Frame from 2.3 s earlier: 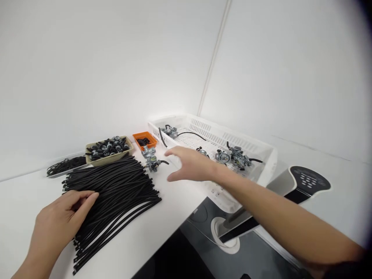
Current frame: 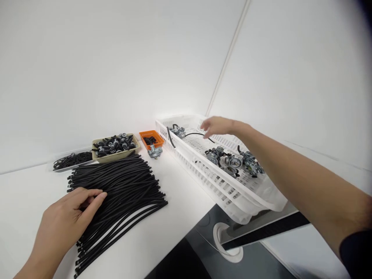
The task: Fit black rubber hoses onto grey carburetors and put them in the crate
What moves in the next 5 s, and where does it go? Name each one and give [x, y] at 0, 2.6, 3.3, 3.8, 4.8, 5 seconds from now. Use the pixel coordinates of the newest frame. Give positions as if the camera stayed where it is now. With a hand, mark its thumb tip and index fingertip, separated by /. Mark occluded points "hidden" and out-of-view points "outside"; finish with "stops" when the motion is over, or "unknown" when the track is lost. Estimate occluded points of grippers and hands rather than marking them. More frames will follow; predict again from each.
left hand: [101, 197]/[99, 196] [106, 198]/[103, 197] [43, 183]/[63, 177] [60, 177]/[84, 172] [59, 180]/[80, 174] [60, 179]/[82, 174]
right hand: [203, 139]/[199, 131] [182, 118]/[182, 113] [152, 147]/[141, 152] [147, 150]/[134, 155] unknown

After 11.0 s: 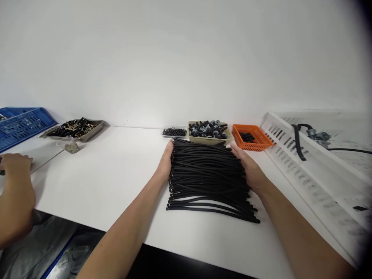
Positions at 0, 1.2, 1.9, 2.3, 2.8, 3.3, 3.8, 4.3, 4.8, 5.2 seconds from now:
left hand: [172, 140]/[178, 138] [170, 139]/[180, 142] [172, 142]/[179, 143] [172, 142]/[180, 144] [172, 142]/[179, 144] [170, 135]/[169, 138] [182, 132]/[178, 132] [180, 128]/[176, 129] [174, 121]/[172, 125] [173, 119]/[172, 122]

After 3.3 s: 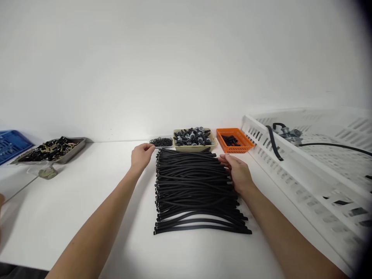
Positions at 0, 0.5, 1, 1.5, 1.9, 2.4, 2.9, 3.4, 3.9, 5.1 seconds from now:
thin black rubber ring: hidden hidden hidden [162, 135] [161, 133] [161, 137] [176, 176] [182, 178] [182, 178] hidden
left hand: [153, 147]/[154, 150] [168, 142]/[164, 142] [166, 137]/[162, 139] [159, 132]/[157, 135] [158, 130]/[157, 133] [157, 137]/[154, 139] [179, 173]/[175, 170] [181, 181]/[179, 174] [177, 175]/[174, 178] unknown
right hand: [223, 154]/[220, 156] [221, 152]/[219, 157] [220, 153]/[218, 157] [221, 153]/[218, 157] [221, 154]/[218, 157] [221, 155]/[218, 158] [191, 174]/[191, 159] [185, 171]/[186, 184] [192, 169]/[188, 178] unknown

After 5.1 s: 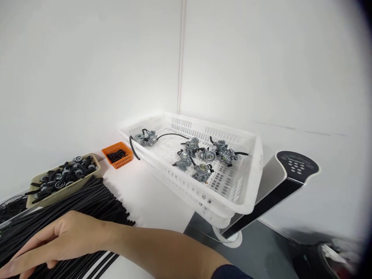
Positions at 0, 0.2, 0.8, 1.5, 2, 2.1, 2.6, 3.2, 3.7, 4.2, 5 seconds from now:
thin black rubber ring: hidden hidden hidden outside outside outside [6, 277] [4, 278] outside outside [19, 273]

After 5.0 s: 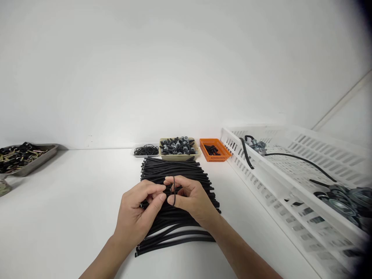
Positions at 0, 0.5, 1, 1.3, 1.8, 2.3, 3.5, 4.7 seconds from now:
thin black rubber ring: [174, 191] [172, 203] [174, 205] [174, 205] [175, 203] [175, 204] [172, 202] [173, 202]
left hand: [162, 193]/[168, 191] [167, 201]/[172, 204] [175, 204]/[173, 193] [178, 209]/[174, 192] [179, 207]/[171, 196] [177, 207]/[170, 192] [174, 203]/[167, 190] [174, 203]/[170, 193]
right hand: [163, 198]/[162, 182] [163, 214]/[161, 210] [165, 217]/[176, 213] [164, 208]/[163, 209] [167, 207]/[162, 204] [168, 208]/[169, 207] [167, 206]/[168, 206] [167, 205]/[166, 204]

